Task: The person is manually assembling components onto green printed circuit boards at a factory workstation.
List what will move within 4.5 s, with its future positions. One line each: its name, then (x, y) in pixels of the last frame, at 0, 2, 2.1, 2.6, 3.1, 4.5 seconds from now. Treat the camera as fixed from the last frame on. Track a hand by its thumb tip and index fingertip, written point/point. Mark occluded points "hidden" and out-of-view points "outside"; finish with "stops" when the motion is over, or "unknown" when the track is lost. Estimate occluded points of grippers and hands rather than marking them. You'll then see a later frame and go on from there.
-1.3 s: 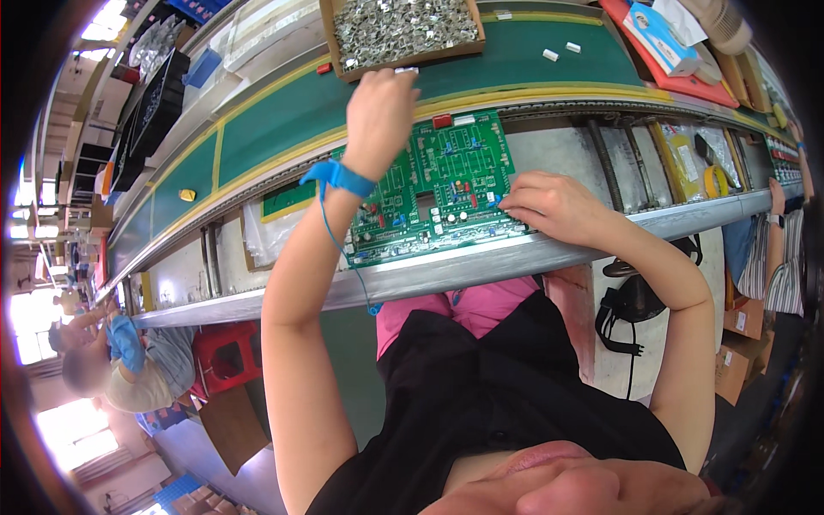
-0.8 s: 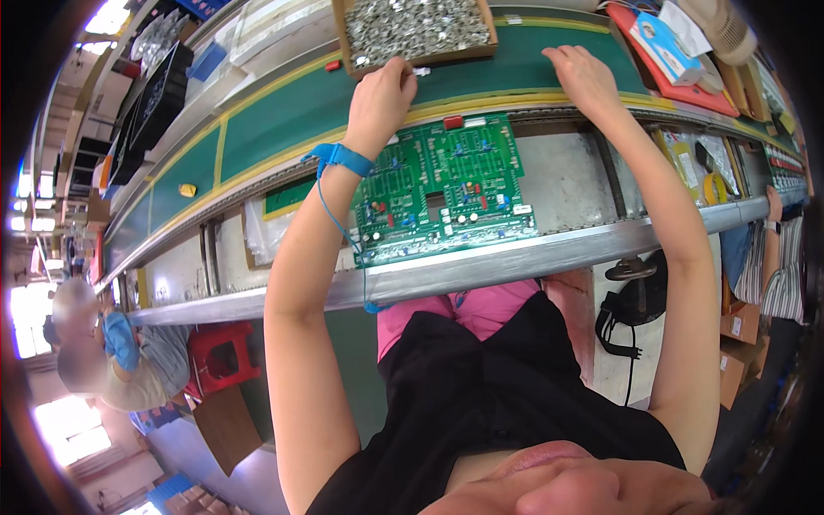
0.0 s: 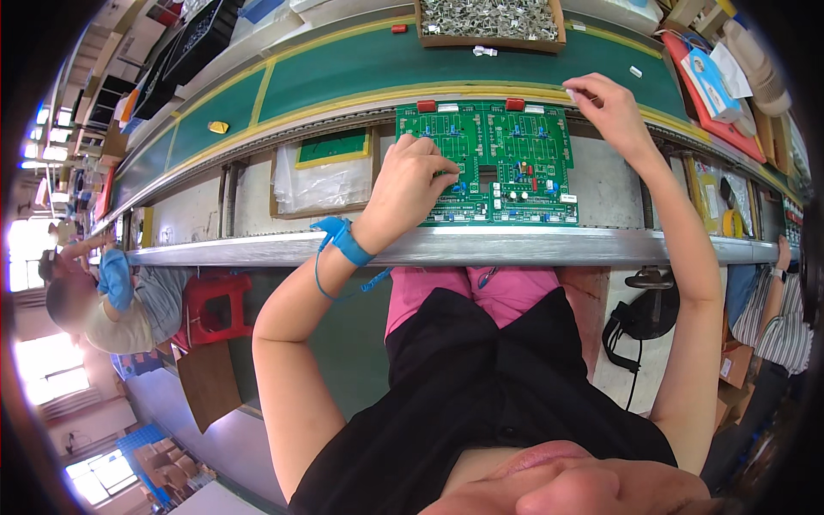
white plastic connector: (572, 95) (472, 193) (471, 193) (481, 196) stops
right hand: (576, 93)/(570, 82) (485, 196)/(482, 189) (485, 199)/(481, 191) (535, 34)/(524, 27) (538, 33)/(529, 24) (520, 28)/(534, 28)

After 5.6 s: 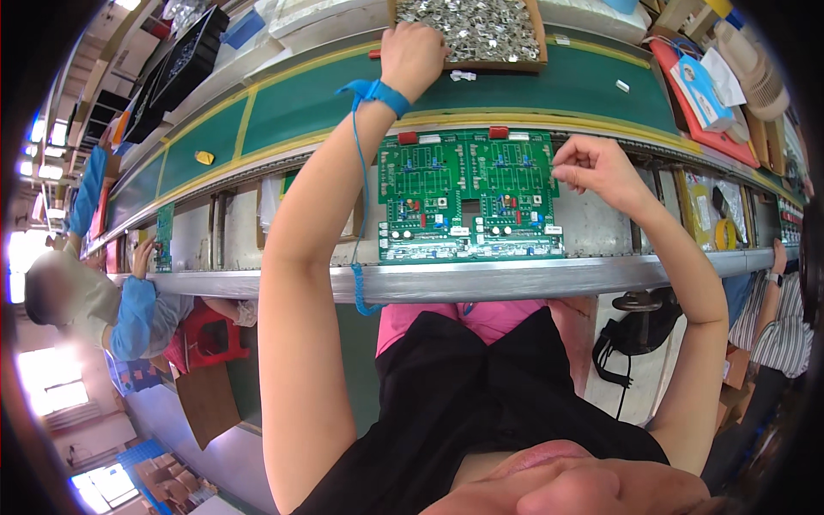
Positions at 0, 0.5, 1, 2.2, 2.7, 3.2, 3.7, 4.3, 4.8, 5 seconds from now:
green circuit board: (515, 193) (515, 193) (515, 193) (515, 193) (483, 205) (499, 209) (662, 203) (703, 202) stops
green circuit board: (424, 196) (424, 196) (424, 196) (424, 196) (405, 204) (408, 206) (601, 200) (661, 196) stops
green circuit board: (163, 238) (163, 238) (163, 238) (163, 238) (163, 238) (169, 223) (193, 222) (380, 193) (459, 194) (459, 194)
small white connector: hidden hidden hidden hidden hidden hidden hidden (471, 75) (467, 76) (488, 108)
left hand: (445, 50)/(437, 47) (439, 50)/(427, 46) (456, 48)/(448, 47) (451, 209)/(455, 202) (216, 217)/(204, 209) (171, 234)/(156, 243) (202, 242)/(186, 232) (414, 284)/(410, 229) (449, 84)/(450, 75) (445, 50)/(446, 42)
right hand: (556, 173)/(555, 164) (557, 222)/(554, 212) (556, 224)/(552, 211) (561, 218)/(552, 201) (404, 298)/(375, 280) (421, 279)/(408, 239) (588, 238)/(594, 216) (534, 125)/(529, 113) (476, 80)/(485, 78) (489, 114)/(496, 108)

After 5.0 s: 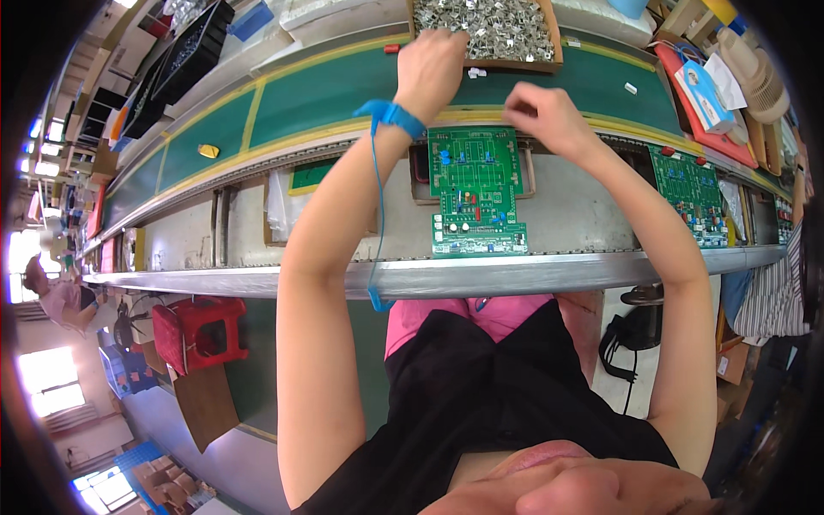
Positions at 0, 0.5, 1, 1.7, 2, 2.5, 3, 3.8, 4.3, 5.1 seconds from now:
white plastic connector: (631, 88) (631, 88) (631, 88) (631, 88) (631, 88) (631, 88) (631, 88) (631, 88) (631, 88) (611, 94)
red capacitor: (391, 49) (391, 49) (391, 49) (391, 49) (391, 49) (391, 49) (391, 49) (391, 49) (384, 42) (499, 131)
small white connector: (507, 108) (491, 213) (489, 215) (510, 216) stops
small square metal component: hidden hidden hidden (458, 40) (469, 79) (501, 185) (500, 200) (525, 197) stops
small square metal component: hidden hidden hidden hidden (494, 27) (505, 46) (521, 181) (506, 216) (537, 218) (537, 218)
left hand: (464, 49)/(464, 42) (454, 35)/(454, 34) (463, 42)/(453, 37) (451, 26)/(466, 34) (471, 80)/(482, 80) (502, 191)/(500, 180) (494, 205)/(495, 197) (489, 172)/(491, 167) (388, 55)/(394, 51) (497, 138)/(501, 129)
right hand: (508, 114)/(514, 109) (500, 216)/(491, 206) (498, 220)/(492, 212) (508, 145)/(495, 136) (503, 32)/(496, 25) (514, 60)/(509, 53) (537, 195)/(525, 180) (519, 226)/(515, 217) (558, 218)/(547, 204) (615, 98)/(607, 83)

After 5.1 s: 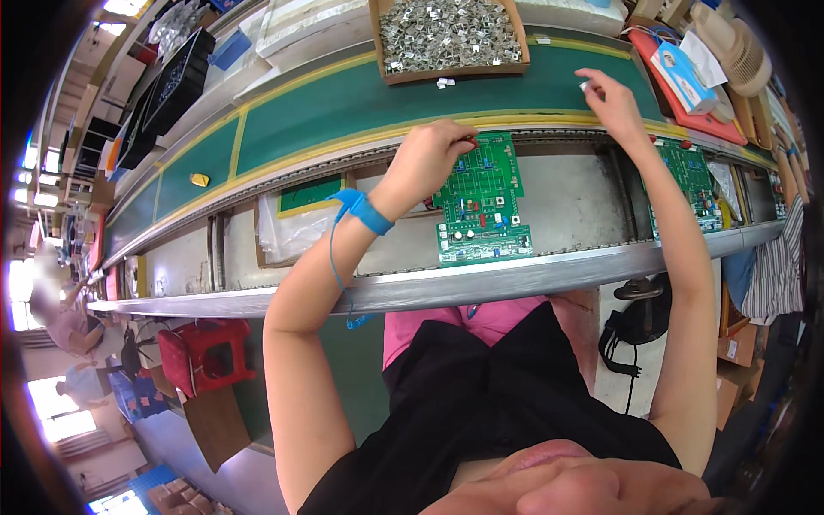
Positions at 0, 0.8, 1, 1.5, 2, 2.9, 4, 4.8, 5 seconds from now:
green circuit board: (482, 198) (482, 198) (482, 198) (482, 198) (482, 198) (482, 198) (482, 198) (512, 197) (526, 198)
white plastic connector: (585, 86) (551, 127) (548, 127) (547, 130) (520, 168) (525, 221) (522, 228) (560, 226) (560, 226)
red capacitor: (469, 138) (458, 136) (458, 136) (458, 137) (463, 140) (465, 138) (464, 138) (494, 137) (508, 139)
left hand: (469, 145)/(473, 135) (456, 135)/(458, 127) (454, 133)/(457, 126) (461, 136)/(463, 129) (465, 141)/(468, 135) (464, 138)/(465, 133) (463, 137)/(466, 132) (492, 141)/(494, 136) (509, 142)/(507, 137)
right hand: (590, 90)/(581, 75) (551, 132)/(546, 123) (550, 132)/(546, 123) (549, 135)/(544, 125) (525, 172)/(516, 162) (534, 225)/(529, 217) (530, 236)/(522, 226) (558, 56)/(549, 47) (556, 47)/(546, 39)

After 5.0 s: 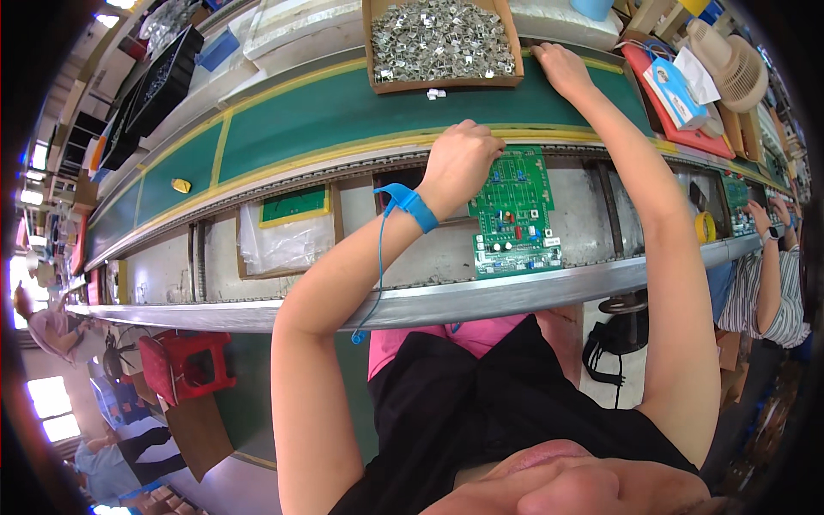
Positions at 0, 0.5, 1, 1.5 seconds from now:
long white pin connector: (537, 50) (534, 50) (521, 131) (512, 151)
left hand: (498, 155)/(496, 150) (440, 104)/(440, 98) (430, 108)/(433, 100) (450, 113)/(449, 107)
right hand: (547, 59)/(538, 50) (542, 54)/(539, 51) (521, 134)/(521, 129) (512, 153)/(512, 147)

